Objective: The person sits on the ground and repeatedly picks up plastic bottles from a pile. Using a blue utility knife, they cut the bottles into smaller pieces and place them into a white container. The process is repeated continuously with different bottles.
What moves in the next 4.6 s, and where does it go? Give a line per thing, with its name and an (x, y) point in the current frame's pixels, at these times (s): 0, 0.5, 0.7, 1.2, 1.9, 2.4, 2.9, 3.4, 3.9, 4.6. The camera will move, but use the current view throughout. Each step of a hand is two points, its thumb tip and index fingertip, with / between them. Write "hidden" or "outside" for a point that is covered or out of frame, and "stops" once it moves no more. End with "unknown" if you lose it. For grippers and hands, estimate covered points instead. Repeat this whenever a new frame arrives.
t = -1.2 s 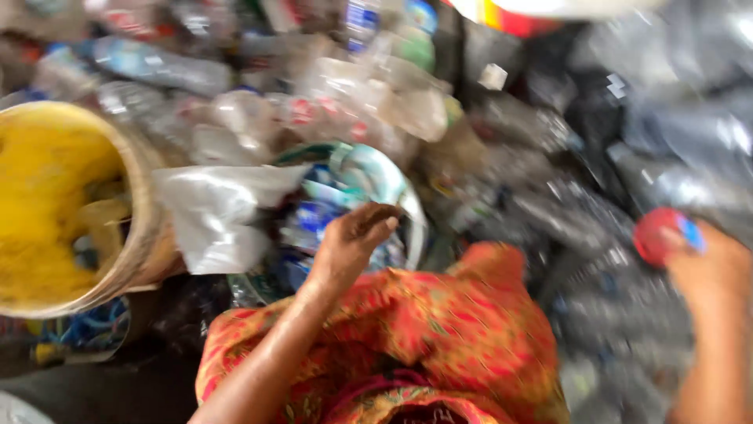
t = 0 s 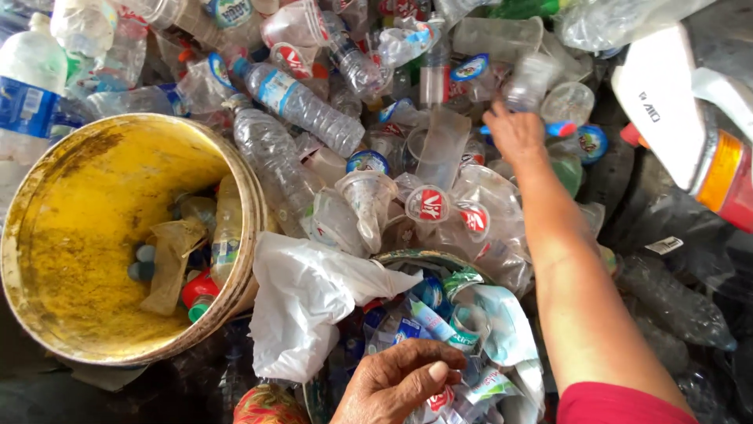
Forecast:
blue utility knife: (544, 130) (557, 199) (532, 312) outside (401, 396) (447, 399) outside (511, 422) outside outside
small clear plastic bottle: (529, 82) (506, 286) outside hidden outside outside outside outside hidden hidden
dark blue bottle cap: hidden (469, 174) (435, 275) outside hidden hidden hidden hidden hidden hidden
dark blue bottle label: hidden (495, 244) (457, 375) outside outside outside outside hidden hidden hidden
left hand: (438, 374)/(456, 363) (444, 306)/(418, 257) (493, 330)/(465, 280) outside (281, 351)/(288, 326) (435, 340)/(416, 327) (440, 335)/(431, 328) outside/(451, 421) outside outside
right hand: (498, 120)/(496, 120) (504, 216)/(498, 165) (488, 292)/(485, 282) outside (382, 398)/(393, 390) (433, 406)/(443, 382) outside/(482, 390) (490, 366)/(486, 359) outside outside

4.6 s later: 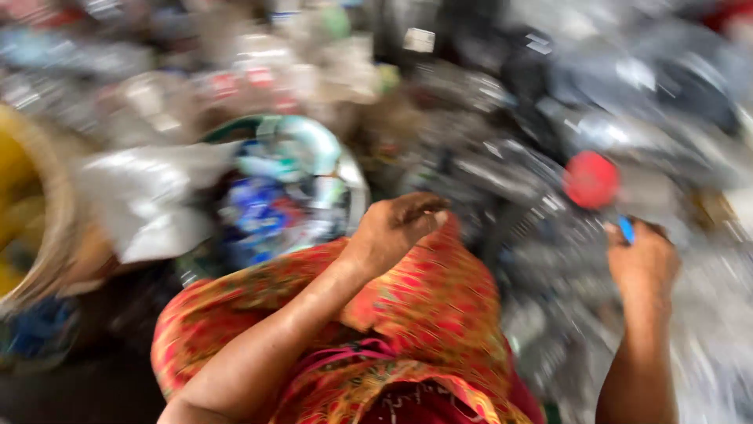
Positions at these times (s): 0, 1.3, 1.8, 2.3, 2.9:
blue utility knife: (626, 230) (350, 65) (229, 107) outside (168, 191)
tall clear bottle with light blue label: (77, 53) (268, 108) (275, 159) (195, 351) (220, 222)
light blue bottle cap: hidden (188, 64) (118, 134) (9, 246) hidden
left hand: (438, 221)/(441, 209) (231, 101)/(196, 83) (283, 194)/(215, 148) (11, 419)/(5, 328) (19, 214)/(58, 194)
right hand: (614, 229)/(629, 224) (329, 82)/(316, 76) (199, 140)/(212, 124) outside (128, 220)/(112, 179)

